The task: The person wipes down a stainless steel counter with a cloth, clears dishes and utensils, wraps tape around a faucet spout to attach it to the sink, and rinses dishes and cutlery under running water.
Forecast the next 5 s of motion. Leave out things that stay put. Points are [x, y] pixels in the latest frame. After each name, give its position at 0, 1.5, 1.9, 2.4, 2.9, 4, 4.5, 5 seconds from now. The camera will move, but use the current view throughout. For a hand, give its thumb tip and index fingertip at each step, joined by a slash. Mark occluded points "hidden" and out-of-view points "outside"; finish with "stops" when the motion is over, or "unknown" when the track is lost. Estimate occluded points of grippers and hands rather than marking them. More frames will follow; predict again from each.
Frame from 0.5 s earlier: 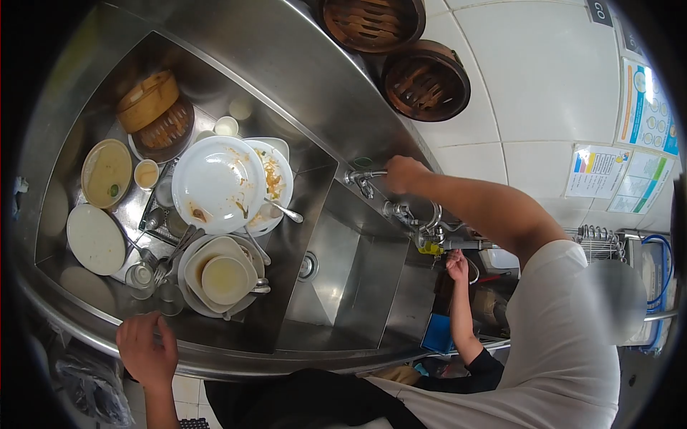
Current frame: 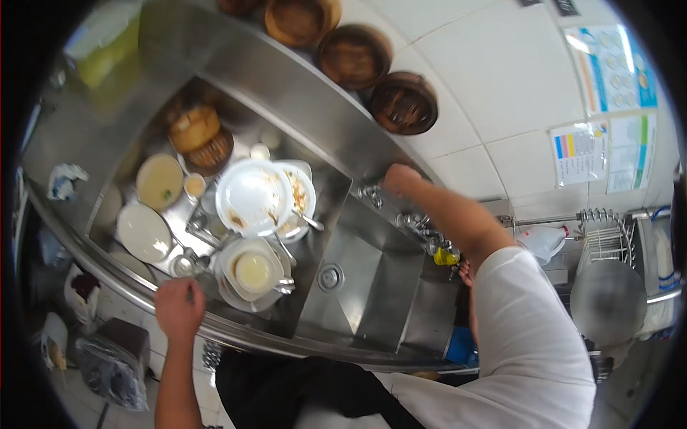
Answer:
curved chrome faucet spout: [376, 183] [427, 209] [424, 204] [423, 200] [410, 176] [393, 171] stops
bunch of metal cutlery: [206, 238] [206, 238] [206, 238] [206, 238] [206, 238] [206, 238] [206, 238] [212, 225]
left hand: [193, 284]/[191, 285] [205, 286]/[198, 286] [206, 286]/[200, 287] [205, 284]/[198, 285] [202, 302]/[196, 297] [254, 364]/[256, 362] [186, 328]/[189, 324] [189, 228]/[187, 227]
right hand: [383, 180]/[391, 184] [430, 201]/[426, 214] [442, 194]/[441, 187] [427, 213]/[427, 199] [430, 179]/[432, 175] [346, 294]/[342, 297] [326, 256]/[321, 255] [208, 251]/[212, 251]

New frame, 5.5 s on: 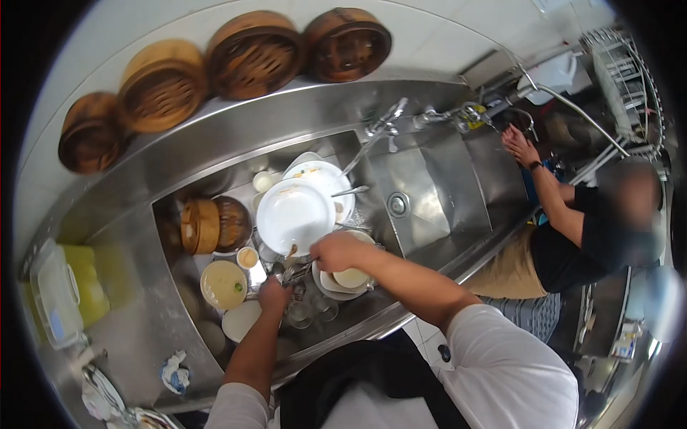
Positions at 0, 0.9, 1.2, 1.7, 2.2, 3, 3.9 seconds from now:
large metal spoon: [278, 272] [308, 195] [355, 171] [339, 175] [335, 182] [329, 194] [336, 190]
flat-handled metal utensil: hidden hidden hidden [297, 274] [276, 277] [313, 228] hidden
left hand: [289, 285]/[276, 281] [313, 204]/[315, 204] [352, 177]/[354, 175] [288, 288]/[288, 283] [270, 292]/[271, 287] [298, 192]/[302, 188] [316, 306]/[310, 305]
right hand: [322, 258]/[326, 256] [406, 158]/[398, 142] [363, 165]/[353, 168] [338, 171]/[337, 178] [302, 282]/[301, 282] [323, 213]/[328, 209] [330, 199]/[331, 205]

